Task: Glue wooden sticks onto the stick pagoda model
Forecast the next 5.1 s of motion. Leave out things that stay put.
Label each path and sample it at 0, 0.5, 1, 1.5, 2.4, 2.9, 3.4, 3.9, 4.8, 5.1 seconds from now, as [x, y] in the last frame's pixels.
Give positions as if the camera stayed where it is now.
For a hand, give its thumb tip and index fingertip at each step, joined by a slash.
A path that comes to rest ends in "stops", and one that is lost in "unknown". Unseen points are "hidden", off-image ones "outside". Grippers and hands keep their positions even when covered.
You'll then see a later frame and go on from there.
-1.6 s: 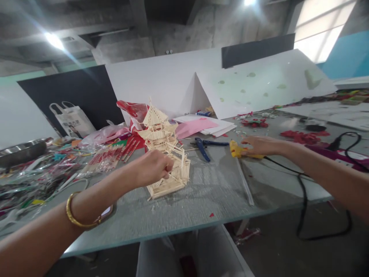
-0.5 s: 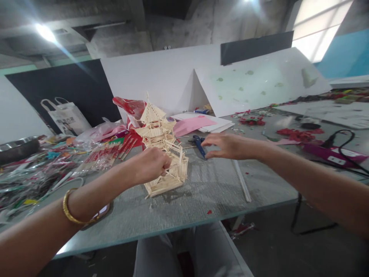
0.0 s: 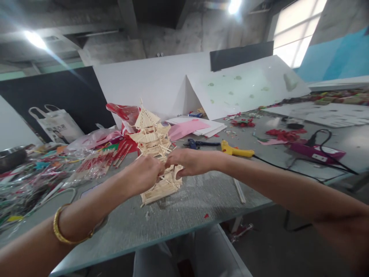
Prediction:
right hand: [178, 178]/[167, 172] [174, 179]/[170, 177] [172, 180]/[170, 177] [172, 181]/[170, 177] [171, 176]/[172, 176] [171, 182]/[170, 176] [177, 175]/[168, 170] [171, 177]/[170, 176] [265, 135]/[258, 148] [216, 186]/[227, 199]

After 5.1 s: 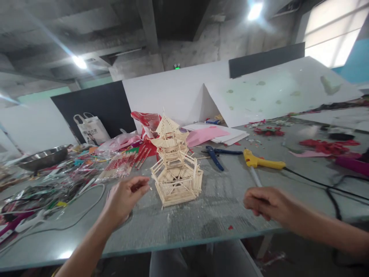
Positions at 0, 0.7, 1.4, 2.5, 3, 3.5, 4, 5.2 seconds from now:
left hand: [148, 186]/[150, 182] [159, 190]/[161, 180] [159, 189]/[164, 182] [160, 189]/[164, 183] [174, 185]/[177, 180] [188, 185]/[187, 188] [187, 182]/[186, 187] [167, 173]/[168, 169]
right hand: [242, 197]/[255, 213] [168, 189]/[169, 186] [167, 189]/[164, 185] [169, 189]/[164, 185] [206, 162]/[197, 160] [195, 186]/[189, 181] [192, 183]/[190, 182] [208, 178]/[197, 165]

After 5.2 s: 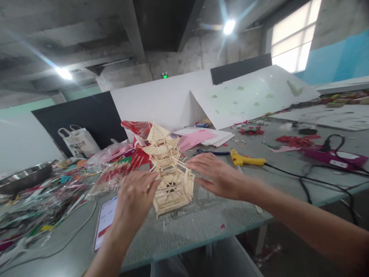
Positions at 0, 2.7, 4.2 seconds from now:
left hand: [159, 180]/[160, 176] [124, 180]/[129, 182] [148, 169]/[151, 180]

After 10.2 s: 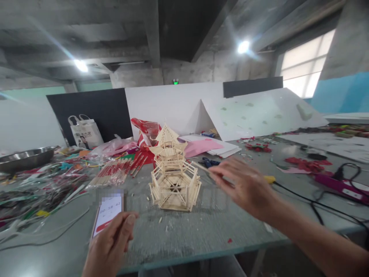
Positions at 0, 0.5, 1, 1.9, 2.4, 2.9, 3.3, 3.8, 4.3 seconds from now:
thin wooden stick: [202, 168] [205, 188] [207, 165] [171, 190] [170, 189] [165, 189] [173, 187] [178, 189] [179, 189]
left hand: [136, 220]/[137, 222] [155, 225]/[157, 239] [147, 220]/[150, 233] [145, 220]/[149, 232] [145, 222]/[150, 234] [156, 193]/[158, 188] [169, 190]/[170, 191] stops
right hand: [214, 176]/[210, 176] [219, 194]/[213, 196] [223, 174]/[217, 172] [179, 195]/[180, 199] [176, 194]/[179, 197] [177, 192]/[179, 194] [180, 187]/[183, 189] [204, 177]/[203, 179] [190, 191]/[191, 192]

